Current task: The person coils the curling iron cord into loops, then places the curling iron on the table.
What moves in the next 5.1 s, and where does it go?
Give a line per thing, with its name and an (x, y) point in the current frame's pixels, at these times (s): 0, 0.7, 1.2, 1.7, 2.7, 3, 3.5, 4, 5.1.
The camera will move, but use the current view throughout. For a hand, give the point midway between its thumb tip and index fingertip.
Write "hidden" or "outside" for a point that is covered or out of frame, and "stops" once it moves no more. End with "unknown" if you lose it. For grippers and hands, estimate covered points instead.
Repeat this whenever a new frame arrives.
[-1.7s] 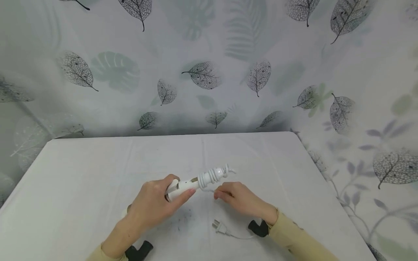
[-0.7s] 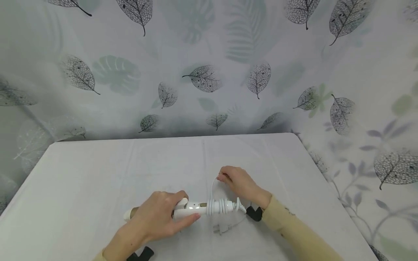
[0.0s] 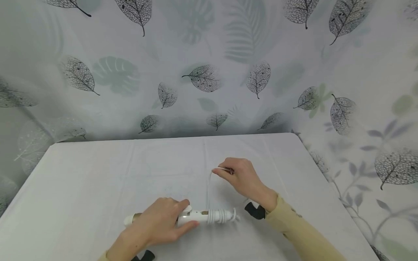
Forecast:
white curling iron with cord: (185, 217) (183, 208) (179, 196) (173, 183) (186, 200) (188, 211) (188, 214) (188, 212) (178, 190)
left hand: (193, 220) (190, 211) (187, 199) (181, 186) (192, 202) (195, 215) (193, 223) (193, 219) (183, 193)
right hand: (218, 175) (218, 197) (213, 210) (218, 216) (221, 191) (217, 180) (219, 168) (219, 167) (213, 221)

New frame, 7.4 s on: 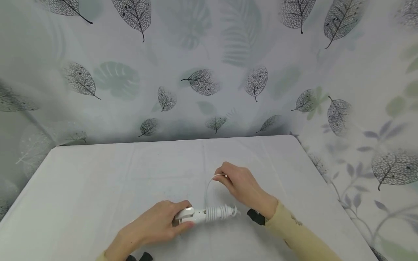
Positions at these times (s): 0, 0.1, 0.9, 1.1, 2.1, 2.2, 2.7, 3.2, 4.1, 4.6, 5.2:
white curling iron with cord: (186, 216) (185, 215) (182, 200) (178, 194) (186, 211) (186, 214) (189, 224) (187, 217) (183, 203) (185, 205) (190, 218)
left hand: (194, 221) (194, 219) (190, 202) (187, 196) (194, 213) (194, 216) (198, 229) (195, 220) (191, 204) (192, 207) (188, 221)
right hand: (217, 180) (217, 182) (211, 211) (211, 218) (214, 216) (214, 212) (213, 202) (208, 203) (203, 214) (204, 217) (212, 211)

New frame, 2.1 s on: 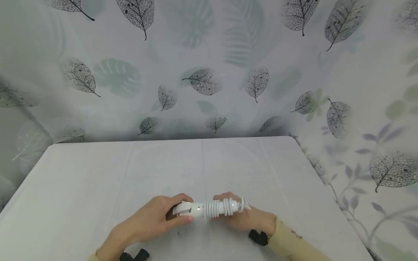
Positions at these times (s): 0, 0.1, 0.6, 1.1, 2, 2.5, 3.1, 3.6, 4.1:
white curling iron with cord: (186, 210) (187, 213) (190, 224) (187, 216) (183, 202) (185, 205) (190, 217) (190, 215) (189, 213)
left hand: (194, 213) (195, 216) (198, 229) (195, 219) (191, 204) (193, 206) (188, 221) (191, 217) (190, 214)
right hand: (214, 216) (214, 211) (213, 202) (208, 203) (203, 214) (204, 217) (212, 211) (210, 203) (218, 190)

